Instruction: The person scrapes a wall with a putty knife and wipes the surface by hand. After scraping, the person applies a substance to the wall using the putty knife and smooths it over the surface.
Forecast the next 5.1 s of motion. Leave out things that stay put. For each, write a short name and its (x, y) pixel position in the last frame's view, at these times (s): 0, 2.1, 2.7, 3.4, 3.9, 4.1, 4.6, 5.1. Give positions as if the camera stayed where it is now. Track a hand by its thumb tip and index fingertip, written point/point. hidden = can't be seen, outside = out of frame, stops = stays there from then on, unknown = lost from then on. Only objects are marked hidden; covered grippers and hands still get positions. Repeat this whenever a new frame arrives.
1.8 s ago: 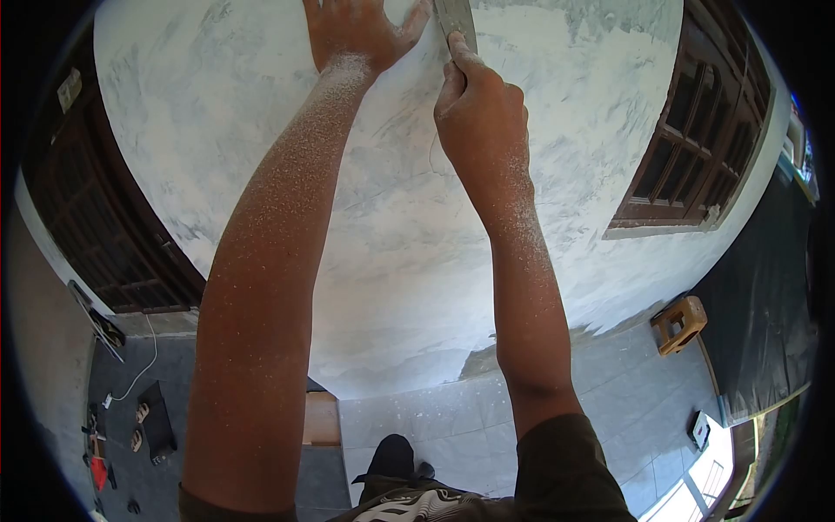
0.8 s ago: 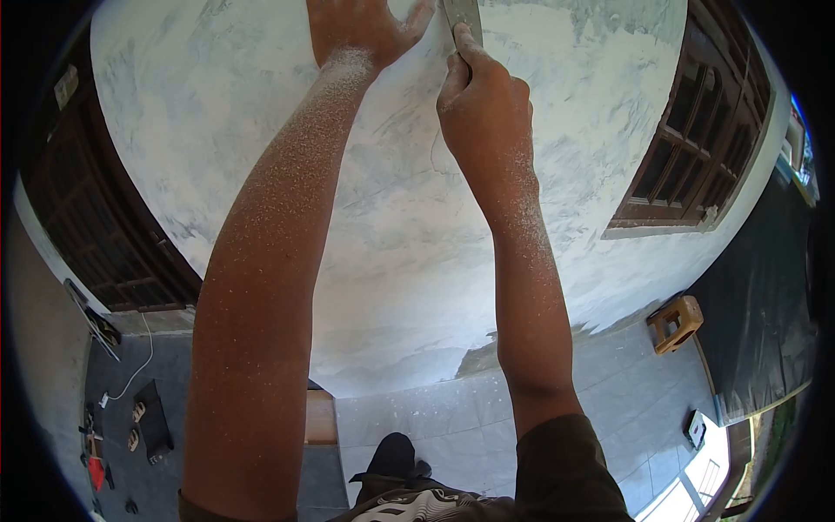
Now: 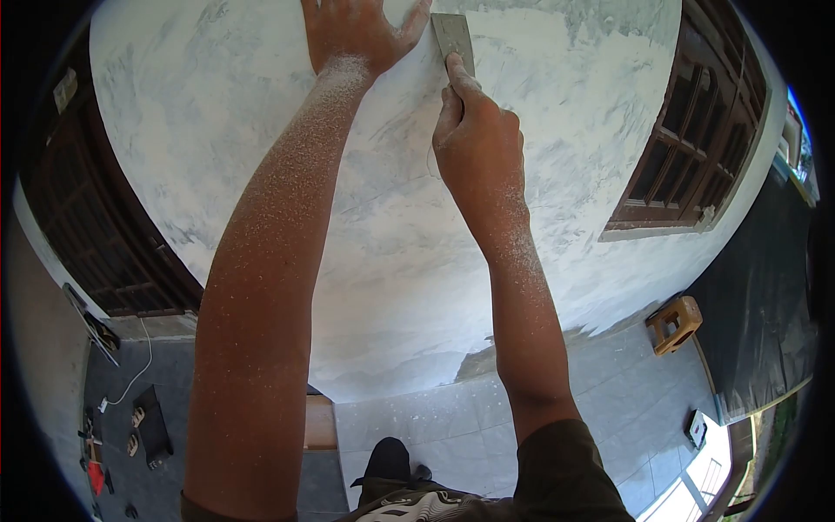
metal putty knife with dark handle: (458, 67) (458, 59) (460, 62) (458, 61) (463, 36) (461, 54) (461, 38) (460, 57)
right hand: (452, 95)/(455, 72) (452, 85)/(454, 65) (452, 85)/(456, 63) (455, 82)/(455, 60) (457, 69)/(459, 47) (455, 78)/(457, 56) (454, 69)/(458, 44) (454, 81)/(459, 56)

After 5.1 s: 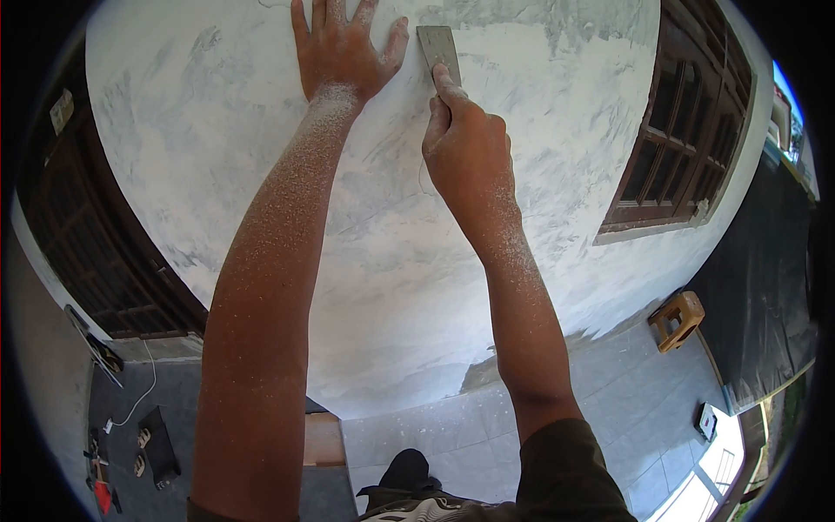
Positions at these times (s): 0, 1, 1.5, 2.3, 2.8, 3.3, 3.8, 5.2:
metal putty knife with dark handle: (444, 77) (445, 78) (441, 54) (444, 53) (444, 67) (444, 46) (444, 66) (441, 66)
right hand: (439, 101)/(443, 75) (438, 105)/(443, 80) (436, 85)/(440, 59) (439, 83)/(441, 61) (441, 88)/(442, 69) (441, 75)/(443, 56) (441, 88)/(442, 67) (436, 87)/(440, 65)

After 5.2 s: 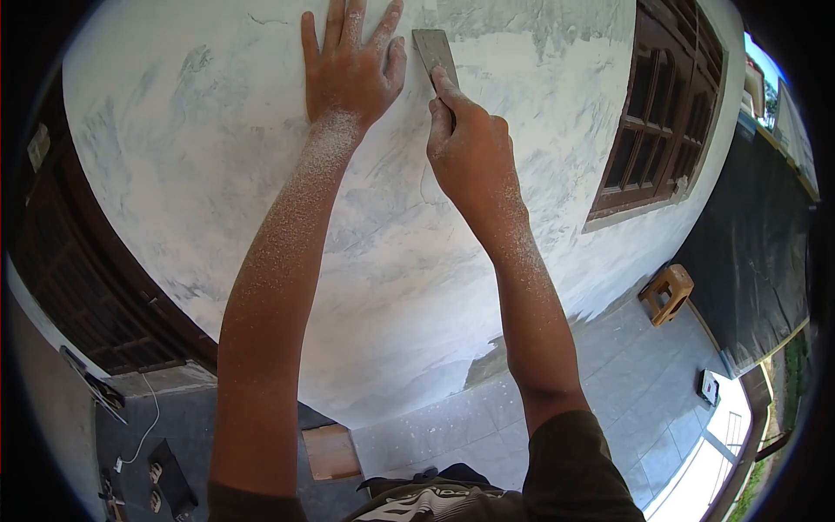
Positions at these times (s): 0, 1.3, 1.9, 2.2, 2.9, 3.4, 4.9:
metal putty knife with dark handle: (442, 80) (445, 56) (442, 63) (441, 68) (441, 58) (443, 62) (440, 70)

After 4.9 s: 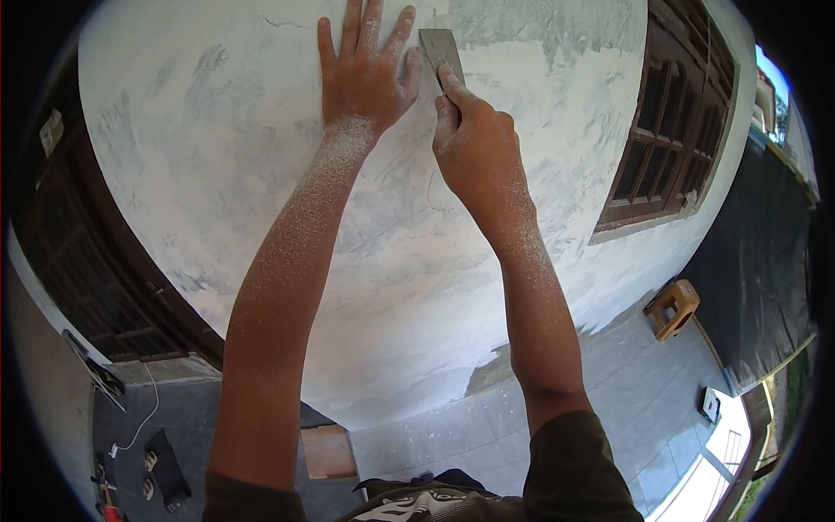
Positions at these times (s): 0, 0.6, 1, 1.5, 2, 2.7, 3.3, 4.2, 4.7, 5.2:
metal putty knife with dark handle: (449, 77) (449, 75) (449, 73) (446, 50) (445, 72) (445, 67) (447, 69) (450, 48) (451, 66) (452, 41)
right hand: (448, 97)/(446, 75) (445, 96)/(447, 74) (445, 92)/(445, 73) (441, 73)/(442, 57) (441, 87)/(441, 70) (443, 84)/(442, 68) (442, 86)/(444, 67) (447, 76)/(448, 55) (448, 82)/(449, 62) (448, 70)/(448, 51)

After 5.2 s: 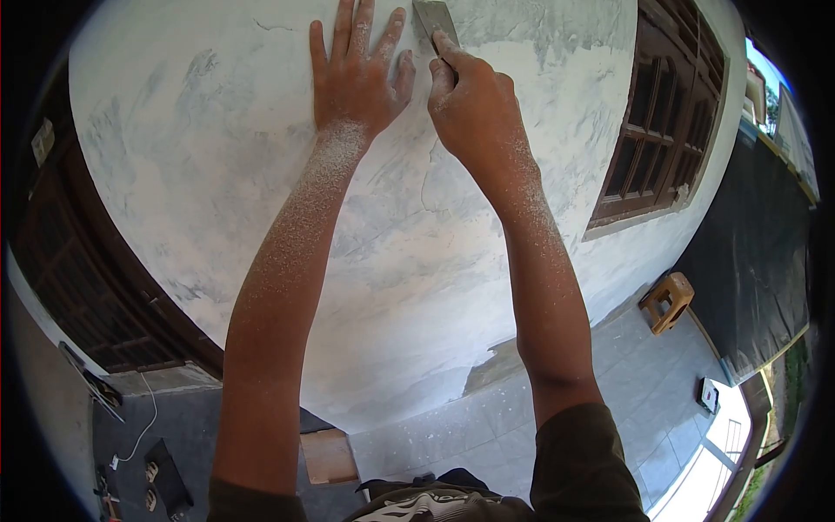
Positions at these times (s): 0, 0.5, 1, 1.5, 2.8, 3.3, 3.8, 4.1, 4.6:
metal putty knife with dark handle: (444, 42) (446, 66) (444, 60) (440, 39) (442, 55) (447, 78) (451, 82) (451, 82) (448, 60)
left hand: (400, 57)/(391, 12) (401, 56)/(390, 12) (403, 55)/(395, 7) (391, 48)/outside stops
right hand: (440, 71)/(440, 52) (441, 84)/(443, 60) (439, 83)/(438, 59) (433, 66)/(435, 40) (437, 79)/(437, 57) (449, 84)/(439, 95) (442, 76)/(436, 109) (444, 77)/(444, 117) (441, 63)/(435, 98)

